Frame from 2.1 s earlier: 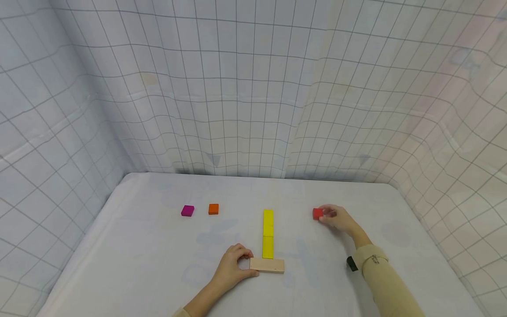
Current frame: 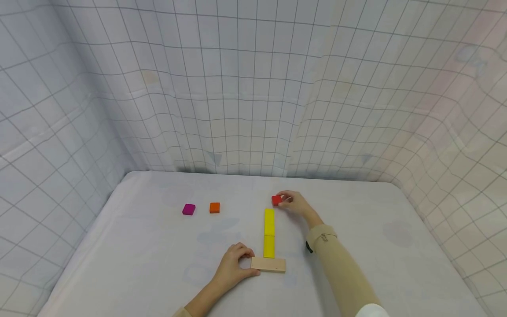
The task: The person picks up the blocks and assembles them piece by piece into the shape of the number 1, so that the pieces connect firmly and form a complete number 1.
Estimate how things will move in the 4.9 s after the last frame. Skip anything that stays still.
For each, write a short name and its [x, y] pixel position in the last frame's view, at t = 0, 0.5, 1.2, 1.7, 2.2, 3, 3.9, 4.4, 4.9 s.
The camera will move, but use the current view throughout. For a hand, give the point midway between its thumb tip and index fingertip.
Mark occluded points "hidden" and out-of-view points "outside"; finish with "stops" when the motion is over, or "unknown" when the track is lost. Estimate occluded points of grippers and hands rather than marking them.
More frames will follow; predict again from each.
left hand: [250, 265] [250, 265] [249, 265] [249, 265] [250, 265] [250, 265] [249, 259] [231, 240] [201, 220]

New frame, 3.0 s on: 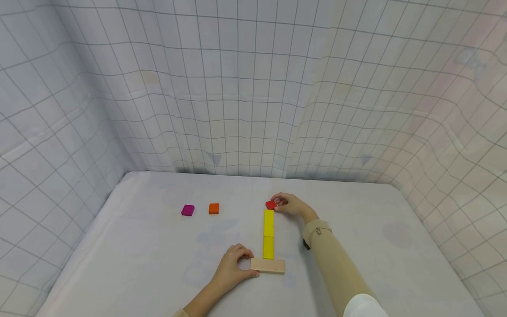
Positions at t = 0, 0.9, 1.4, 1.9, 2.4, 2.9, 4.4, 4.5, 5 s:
left hand: [249, 266] [248, 260] [230, 241] [201, 221] [187, 211] [182, 209] stops

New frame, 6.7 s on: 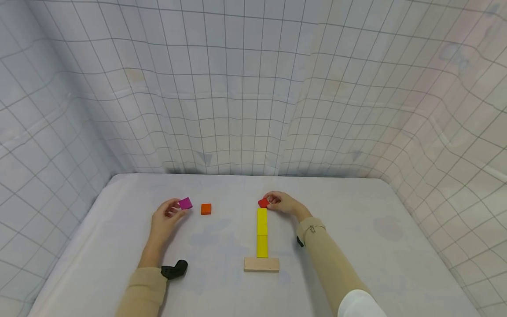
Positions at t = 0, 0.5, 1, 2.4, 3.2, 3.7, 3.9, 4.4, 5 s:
purple square block: [185, 203] [202, 202] [221, 202] [246, 203] [251, 205] stops
left hand: [176, 205] [193, 204] [212, 203] [237, 204] [242, 205] stops

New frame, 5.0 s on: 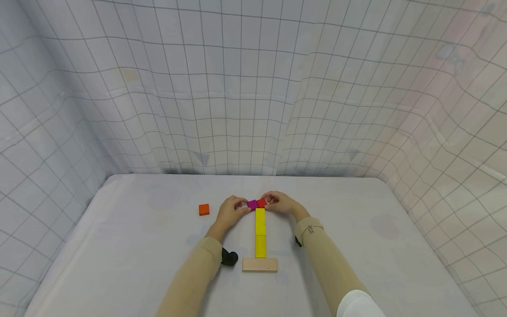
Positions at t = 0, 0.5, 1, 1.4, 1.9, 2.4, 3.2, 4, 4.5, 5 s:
left hand: [241, 205] [242, 206] [241, 205] [237, 202] [232, 201] [218, 200] [195, 205] stops

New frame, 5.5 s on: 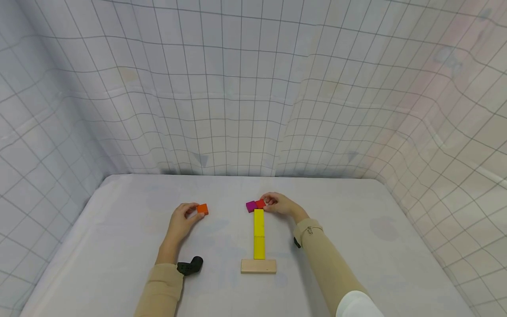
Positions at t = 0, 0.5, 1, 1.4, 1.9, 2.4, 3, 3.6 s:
orange square block: [202, 210] [205, 207] [219, 206] [228, 207] [237, 208] [242, 209] stops
left hand: [193, 209] [197, 207] [211, 206] [220, 207] [229, 208] [234, 209] stops

